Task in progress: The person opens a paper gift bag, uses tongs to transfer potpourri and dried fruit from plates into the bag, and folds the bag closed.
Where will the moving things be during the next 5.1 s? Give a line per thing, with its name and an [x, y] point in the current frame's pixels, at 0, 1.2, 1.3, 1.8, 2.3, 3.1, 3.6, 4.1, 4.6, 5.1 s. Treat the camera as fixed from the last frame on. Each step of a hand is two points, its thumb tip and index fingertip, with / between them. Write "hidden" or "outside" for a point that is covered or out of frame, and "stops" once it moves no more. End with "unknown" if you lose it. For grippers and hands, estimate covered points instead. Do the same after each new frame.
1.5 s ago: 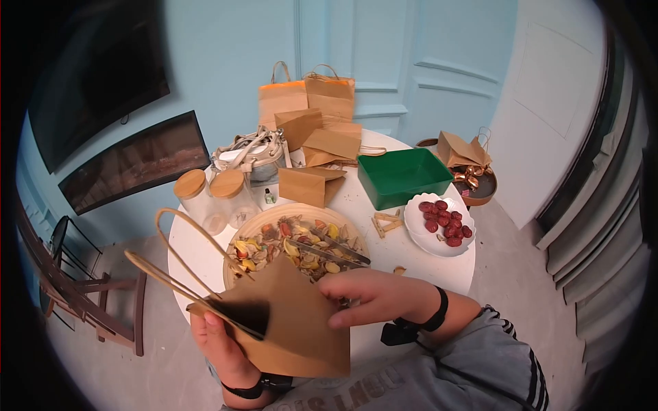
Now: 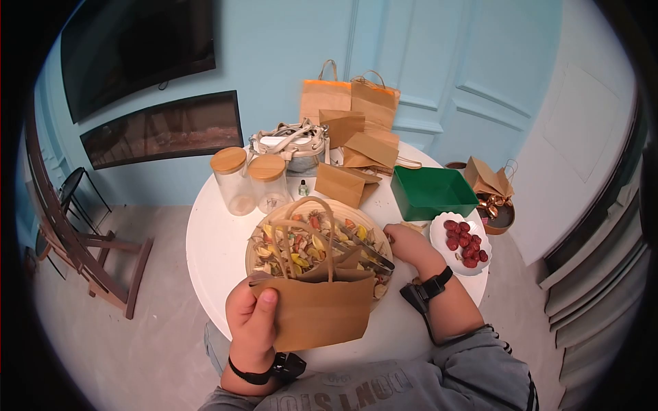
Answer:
small brown paper gift bag: [317, 308] [327, 308] [328, 308] [328, 313] [340, 323] [343, 322] [331, 319] [342, 325] [337, 320] [326, 317]
wooden clothespin: hidden [367, 271] [368, 272] [351, 278] [358, 288] [372, 281] [365, 295] [367, 295] [366, 273] [352, 283]
left hand: [269, 292]/[280, 289] [300, 296]/[284, 305] [300, 295]/[285, 303] [302, 301]/[282, 309] [310, 318]/[308, 312] [313, 315]/[310, 308] [308, 309]/[303, 302] [316, 327]/[311, 316] [311, 311]/[301, 309] [304, 303]/[286, 311]
right hand: [385, 244]/[386, 238] [358, 280]/[363, 252] [364, 279]/[372, 255] [355, 277]/[369, 274] [364, 278]/[380, 272] [374, 256]/[394, 248] [366, 315]/[386, 316] [367, 289]/[390, 279] [364, 246]/[378, 235] [366, 298]/[360, 294]

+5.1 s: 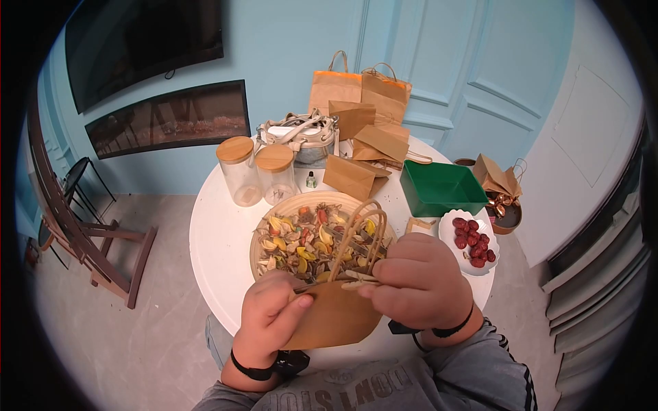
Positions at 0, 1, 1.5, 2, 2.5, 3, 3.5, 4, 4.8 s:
small brown paper gift bag: [331, 314] [331, 328] [326, 314] [367, 274] [468, 157] [452, 180] stops
wooden clothespin: [361, 281] [351, 302] [335, 284] [442, 179] [480, 131] [462, 161] stops
left hand: [311, 300]/[292, 308] [302, 312]/[311, 304] [289, 295]/[296, 289] [265, 287]/[274, 264] [263, 281]/[273, 264] [260, 271]/[270, 263] [259, 272]/[267, 266] [255, 270]/[263, 263] [258, 269]/[268, 260]
right hand: [377, 299]/[371, 294] [358, 304]/[364, 294] [346, 296]/[348, 256] [407, 254]/[417, 249] [484, 150]/[489, 159] [463, 151]/[470, 150] [386, 167]/[394, 142] [400, 167]/[394, 156] [385, 172]/[389, 164]

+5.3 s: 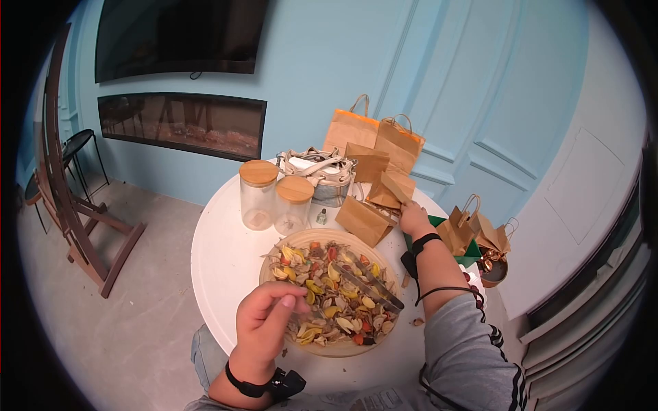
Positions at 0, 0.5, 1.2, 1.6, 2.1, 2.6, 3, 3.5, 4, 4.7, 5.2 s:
small brown paper gift bag: [392, 190] [393, 189] [363, 288] [350, 294] [333, 286] [315, 289] [323, 289] [309, 326] [298, 308] [280, 307] [292, 305]
right hand: [399, 219]/[401, 209] [417, 247]/[420, 211] [400, 324]/[394, 304] [401, 323]/[400, 305] [419, 322]/[411, 315] [394, 354]/[383, 359] [383, 364]/[374, 368] [392, 322]/[387, 334] [382, 341]/[377, 331] [314, 372]/[310, 364] [277, 356]/[277, 349]

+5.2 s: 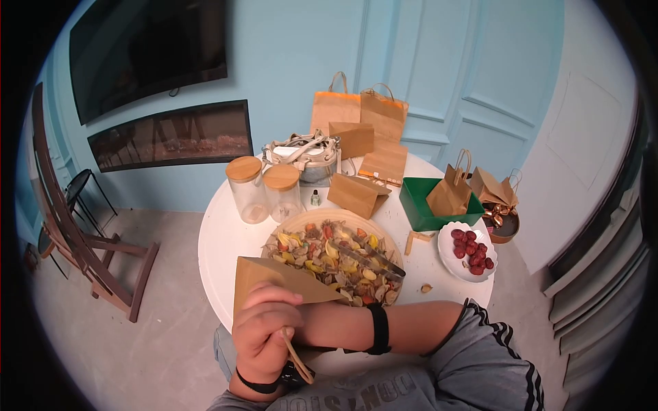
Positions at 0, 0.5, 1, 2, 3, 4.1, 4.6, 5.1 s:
small brown paper gift bag: [278, 286] [278, 291] [290, 285] [296, 286] stops
metal tongs: [368, 256] [368, 256] [363, 252] [361, 246] [363, 240] [374, 262] [369, 265] [368, 266]
left hand: [296, 328]/[296, 323] [261, 298]/[265, 300] [278, 287]/[281, 292] [282, 292]/[283, 295] [284, 292]/[285, 296] [289, 292]/[289, 294] unknown
right hand: [275, 338]/[274, 330] [369, 271]/[366, 252] [372, 268]/[375, 250] [371, 261]/[379, 256] [377, 260]/[383, 249] [392, 274]/[398, 265] [387, 276]/[391, 265] [385, 280]/[387, 263]

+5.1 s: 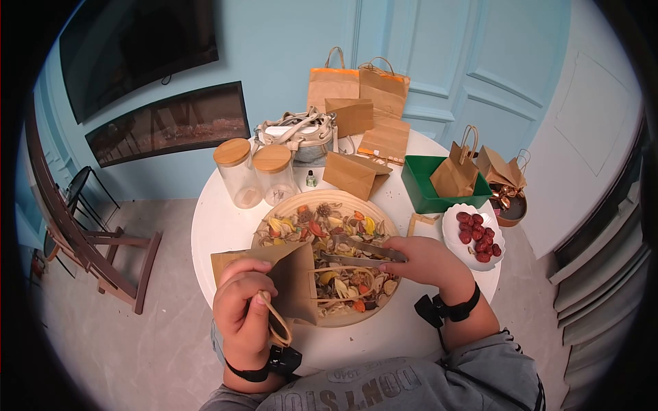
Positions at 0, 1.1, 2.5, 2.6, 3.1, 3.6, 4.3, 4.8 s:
small brown paper gift bag: [276, 283] [274, 282] [240, 282] [239, 281] [262, 281] [263, 283] [266, 296] [270, 322]
metal tongs: [364, 254] [359, 256] [364, 241] [366, 236] [375, 243] [371, 246] [364, 237] [362, 240]
left hand: [268, 289]/[271, 292] [277, 290]/[275, 290] [293, 284]/[292, 280] [288, 285]/[287, 281] [267, 286]/[267, 286] [265, 288]/[266, 287] [220, 316]/[230, 309] [214, 350]/[225, 339]
right hand: [383, 270]/[386, 251] [380, 275]/[384, 258] [378, 258]/[387, 252] [381, 254]/[391, 247] [391, 258]/[404, 248] [384, 260]/[393, 251] [383, 254]/[398, 248] [377, 257]/[394, 253]

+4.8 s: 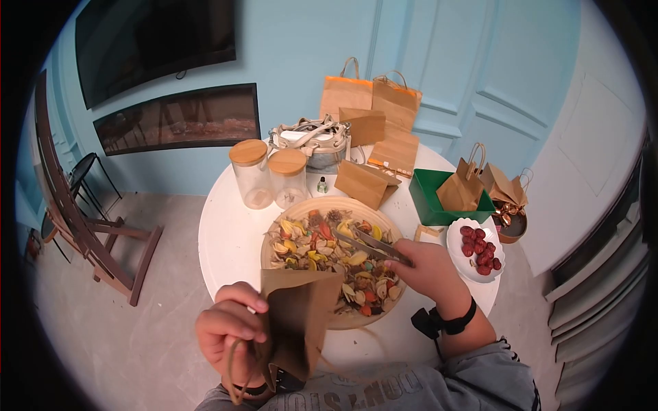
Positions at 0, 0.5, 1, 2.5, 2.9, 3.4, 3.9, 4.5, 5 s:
small brown paper gift bag: [295, 316] [294, 329] [291, 340] [306, 323] stops
metal tongs: [373, 246] [372, 243] [373, 243] [336, 302] [365, 258] [378, 240] [361, 277] [350, 275] [350, 276]
left hand: [238, 343]/[247, 333] [212, 350]/[226, 336] [194, 316]/[217, 313] [230, 287]/[252, 287] stops
right hand: [387, 263]/[403, 260] [388, 262]/[403, 259] [388, 262]/[403, 260] [380, 317]/[395, 297] [394, 290]/[413, 266] [394, 256]/[408, 250] [380, 293]/[385, 277] [374, 289]/[381, 278] unknown

